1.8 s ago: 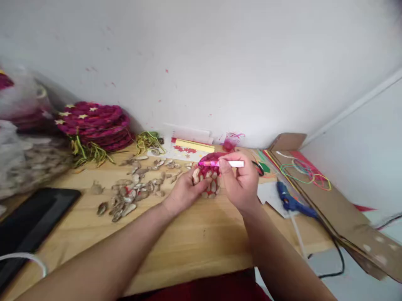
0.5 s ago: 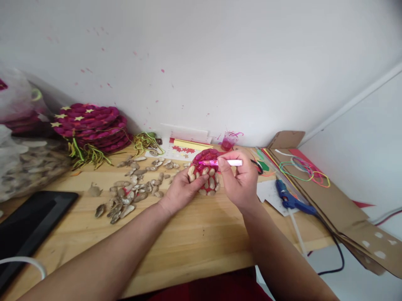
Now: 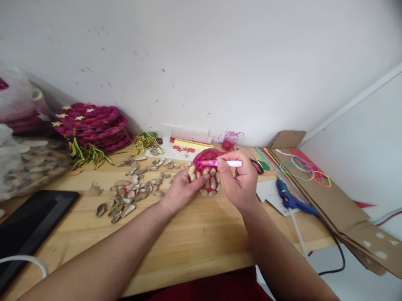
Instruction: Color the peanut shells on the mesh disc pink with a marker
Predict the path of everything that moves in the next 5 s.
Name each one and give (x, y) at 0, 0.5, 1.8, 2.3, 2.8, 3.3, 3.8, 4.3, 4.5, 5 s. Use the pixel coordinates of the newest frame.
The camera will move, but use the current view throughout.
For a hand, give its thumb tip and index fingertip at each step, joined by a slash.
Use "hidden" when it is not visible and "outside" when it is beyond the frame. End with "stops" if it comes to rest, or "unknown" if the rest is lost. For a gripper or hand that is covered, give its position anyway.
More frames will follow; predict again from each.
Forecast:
left hand: (215, 175)/(210, 178) (214, 174)/(208, 179) (213, 176)/(207, 179) (213, 176)/(208, 179) (214, 175)/(208, 180) (213, 175)/(210, 178) (214, 177)/(209, 177) (213, 179)/(210, 184) (213, 179)/(210, 183) (213, 180)/(211, 187)
right hand: (220, 160)/(220, 161) (218, 162)/(218, 163) (217, 163)/(217, 163) (216, 163)/(216, 165) (218, 162)/(217, 163) (220, 160)/(220, 160) (219, 159)/(219, 160) (214, 165)/(213, 166) (219, 161)/(218, 162) (214, 165)/(213, 166)

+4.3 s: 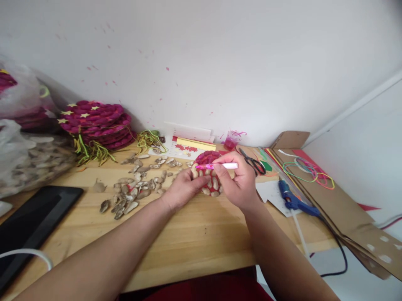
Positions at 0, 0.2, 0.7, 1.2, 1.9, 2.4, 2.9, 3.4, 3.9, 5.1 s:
pink and white marker: (217, 166) (220, 162) (216, 167) (220, 165) (218, 164) (220, 163) (255, 137) (238, 133) (238, 132) (224, 163)
right hand: (217, 164)/(216, 165) (222, 161)/(221, 161) (216, 164)/(216, 165) (219, 162)/(219, 164) (218, 160)/(218, 163) (222, 158)/(221, 161) (258, 130)/(256, 137) (234, 131)/(237, 135) (238, 128)/(240, 131) (224, 159)/(225, 162)

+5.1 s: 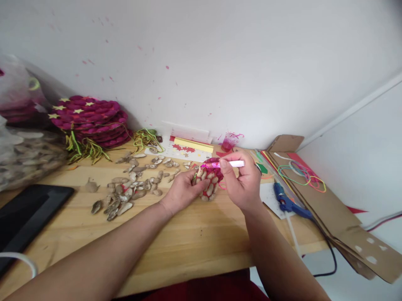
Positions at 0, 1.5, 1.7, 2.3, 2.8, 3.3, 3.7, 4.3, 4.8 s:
pink and white marker: (222, 165) (223, 168) (223, 169) (220, 171) (218, 172) (218, 172) (217, 173) (218, 170) (220, 169)
left hand: (212, 181)/(208, 183) (211, 182)/(206, 186) (210, 182)/(204, 186) (209, 181)/(196, 188) (210, 179)/(197, 189) (213, 181)/(198, 188) (214, 181)/(202, 185) (215, 181)/(206, 183) (215, 183)/(206, 182)
right hand: (222, 161)/(224, 164) (220, 166)/(221, 168) (220, 167)/(221, 169) (217, 169)/(218, 172) (215, 170)/(216, 173) (215, 170)/(217, 172) (215, 171)/(216, 173) (216, 168)/(217, 171) (219, 167)/(219, 169)

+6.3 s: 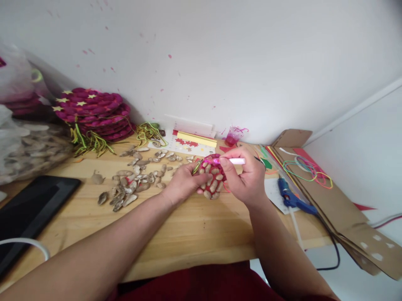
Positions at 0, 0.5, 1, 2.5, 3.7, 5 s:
right hand: (222, 160)/(223, 162) (226, 157)/(227, 159) stops

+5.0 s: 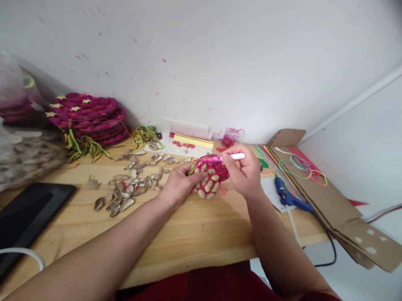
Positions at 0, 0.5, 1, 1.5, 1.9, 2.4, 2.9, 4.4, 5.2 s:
pink and white marker: (225, 157) (219, 160) (219, 162) (222, 160) (217, 163) (225, 157) (222, 159) (225, 158) (227, 155)

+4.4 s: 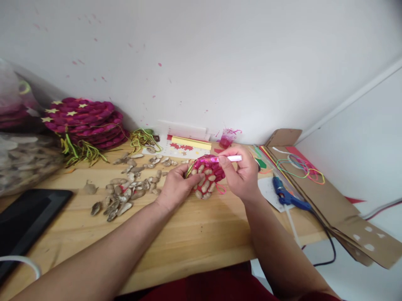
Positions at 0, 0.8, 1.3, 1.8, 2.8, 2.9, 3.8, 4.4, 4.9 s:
pink and white marker: (222, 159) (224, 156) (228, 154) (231, 154) (229, 152) (227, 155) (223, 157) stops
right hand: (221, 157)/(220, 159) (225, 154)/(224, 156) (228, 153)/(227, 154) (231, 152)/(230, 154) (230, 151)/(228, 153) (228, 152)/(226, 154) (222, 156)/(222, 157) stops

